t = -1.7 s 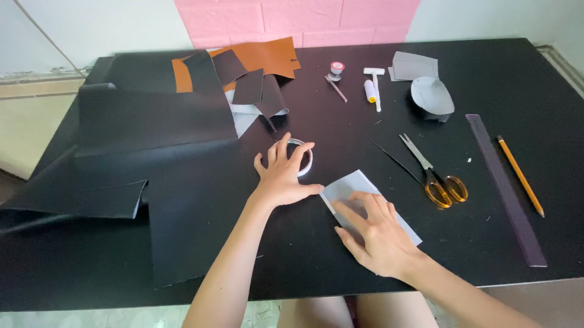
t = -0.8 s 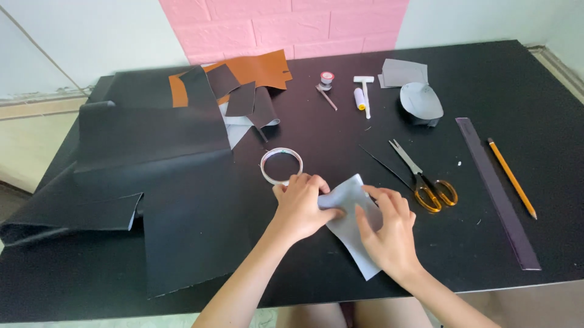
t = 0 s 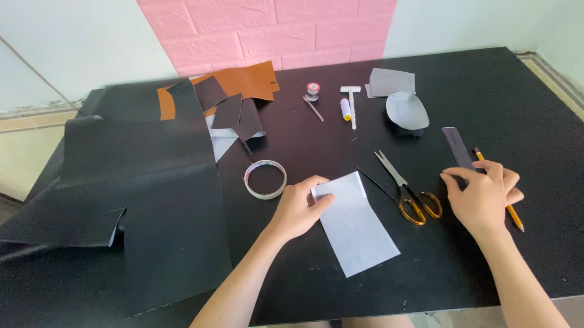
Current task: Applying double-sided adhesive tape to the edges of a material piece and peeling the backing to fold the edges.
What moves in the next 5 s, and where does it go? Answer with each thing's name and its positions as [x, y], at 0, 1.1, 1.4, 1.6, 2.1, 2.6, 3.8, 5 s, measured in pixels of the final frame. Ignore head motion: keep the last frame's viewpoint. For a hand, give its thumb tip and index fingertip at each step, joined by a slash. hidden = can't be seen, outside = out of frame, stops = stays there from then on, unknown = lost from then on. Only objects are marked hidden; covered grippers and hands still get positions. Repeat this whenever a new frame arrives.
light grey rectangular material piece: [355, 224] [354, 223] [354, 224] [355, 224] [355, 220] [335, 204] [339, 219] [341, 219]
small white tape backing strip: [361, 185] [361, 185] [361, 185] [362, 185] [365, 180] [342, 163] [336, 177] [331, 178]
left hand: [335, 198]/[332, 184] [334, 196]/[333, 185] [334, 195]/[333, 182] [335, 196]/[333, 182] [333, 193]/[334, 182] [320, 178]/[320, 164] [330, 189]/[336, 186] [325, 186]/[328, 177]
right hand: [447, 178]/[445, 174] [440, 180]/[447, 178] [449, 174]/[440, 170] [445, 175]/[436, 171] [411, 170]/[406, 164] [345, 183]/[362, 155] [343, 196]/[352, 158] [343, 191]/[356, 150]

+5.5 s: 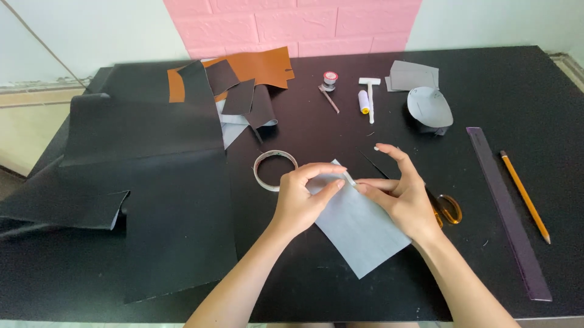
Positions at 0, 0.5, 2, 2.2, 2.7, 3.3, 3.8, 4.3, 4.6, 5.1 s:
right hand: [362, 188]/[374, 148] [362, 190]/[373, 155] [357, 190]/[374, 169] [359, 190]/[377, 171] [361, 191]/[379, 172] [364, 191]/[375, 171] [362, 189]/[382, 177] [362, 192]/[376, 178] [360, 193]/[372, 176] [355, 191]/[371, 179]

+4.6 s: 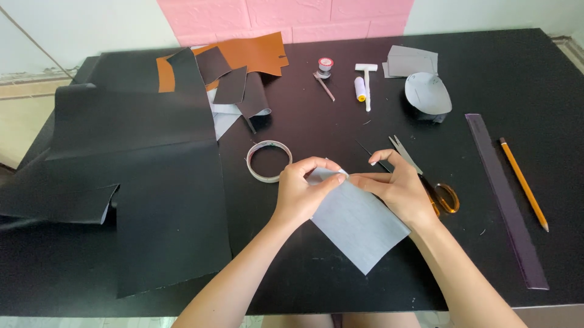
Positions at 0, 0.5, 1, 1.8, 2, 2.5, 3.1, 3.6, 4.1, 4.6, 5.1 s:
light grey rectangular material piece: [353, 216] [353, 218] [352, 216] [349, 213] [347, 210] [337, 208] [334, 210] [341, 217] [349, 215] stops
small white tape backing strip: [343, 171] [345, 174] [343, 173] [336, 164] [339, 162] [334, 161] [334, 164] [311, 144] [337, 153] [333, 156] [330, 158]
left hand: [343, 176]/[340, 167] [341, 174]/[341, 166] [341, 172]/[339, 164] [335, 176]/[338, 173] [341, 176]/[344, 175] [331, 176]/[333, 176] [335, 181]/[335, 180] [292, 151]/[292, 161] [329, 169]/[332, 171] [326, 171]/[328, 174] [332, 169]/[333, 171]
right hand: [355, 182]/[368, 165] [350, 181]/[367, 168] [352, 180]/[363, 165] [349, 180]/[353, 160] [349, 180]/[354, 155] [345, 188]/[351, 148] [346, 189]/[352, 148] [353, 194]/[361, 143] [346, 183]/[338, 167] [346, 186]/[336, 168] [353, 183]/[334, 167]

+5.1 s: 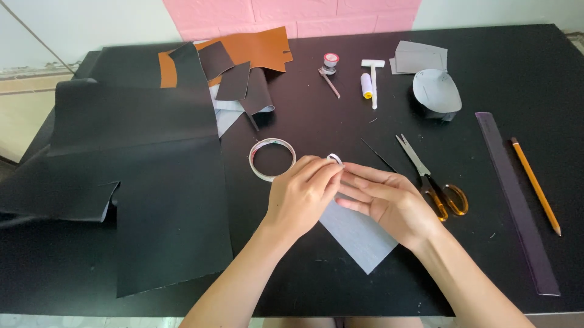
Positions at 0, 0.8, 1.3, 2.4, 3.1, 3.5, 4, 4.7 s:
small white tape backing strip: [336, 159] [347, 165] [348, 179] [350, 177] [349, 186] [347, 186] [347, 181] [342, 188]
left hand: [337, 170]/[339, 171] [337, 180]/[345, 177] [345, 183]/[347, 172] [339, 174]/[350, 166] [337, 177]/[341, 172] [339, 178]/[338, 173] [338, 173]/[341, 171] [345, 189]/[339, 184]
right hand: [359, 185]/[340, 167] [358, 173]/[337, 178] [352, 178]/[345, 167] [359, 172]/[347, 163] [363, 168]/[344, 165] [363, 168]/[342, 166] [369, 161]/[346, 159] [340, 188]/[338, 185]

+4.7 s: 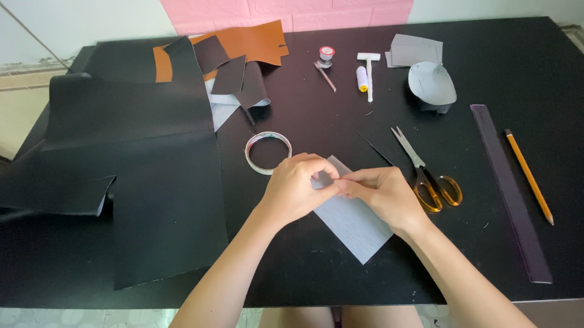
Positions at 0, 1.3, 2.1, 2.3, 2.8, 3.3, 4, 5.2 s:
small white tape backing strip: [338, 182] [343, 178] [348, 184] [351, 178] [349, 182] [350, 175] [345, 180] hidden
left hand: [340, 183]/[335, 179] [334, 174]/[334, 173] [343, 179]/[339, 170] [338, 163]/[340, 160] [348, 174]/[350, 165] [340, 161]/[347, 156] [339, 178]/[343, 163] [343, 175]/[339, 172]
right hand: [336, 183]/[334, 179] [344, 163]/[337, 173] [342, 173]/[334, 177] [350, 168]/[339, 172] [345, 169]/[336, 177] [348, 173]/[341, 171] [344, 176]/[331, 170] [537, 126]/[537, 131]

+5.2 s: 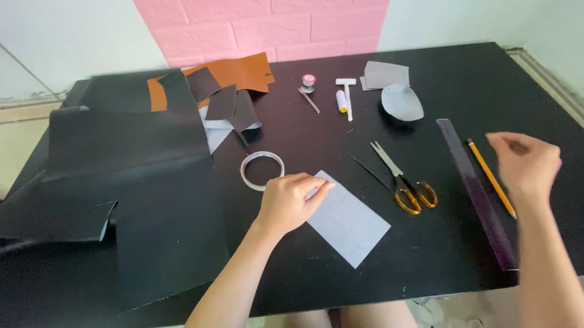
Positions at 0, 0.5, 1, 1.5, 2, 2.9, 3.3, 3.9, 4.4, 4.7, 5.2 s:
light grey rectangular material piece: [342, 218] [342, 218] [340, 218] [341, 219] [345, 191] [347, 192] [349, 185] [348, 186] [351, 192] [343, 199] [330, 170]
left hand: [331, 187]/[328, 185] [301, 162]/[304, 153] [299, 200]/[292, 189] [303, 200]/[302, 186] [312, 168]/[307, 160] [321, 181]/[327, 168] [320, 179]/[325, 164] [316, 176]/[323, 165] [320, 191]/[298, 154] [317, 193]/[306, 161] [320, 180]/[314, 162]
right hand: [493, 136]/[494, 140] [515, 143]/[516, 145] [334, 164]/[325, 163] [348, 150]/[351, 144] [344, 191]/[331, 174] [343, 185]/[340, 158] [342, 180]/[343, 158] [338, 180]/[342, 164] [339, 183]/[344, 157] [364, 152]/[369, 141] [327, 186]/[321, 188]

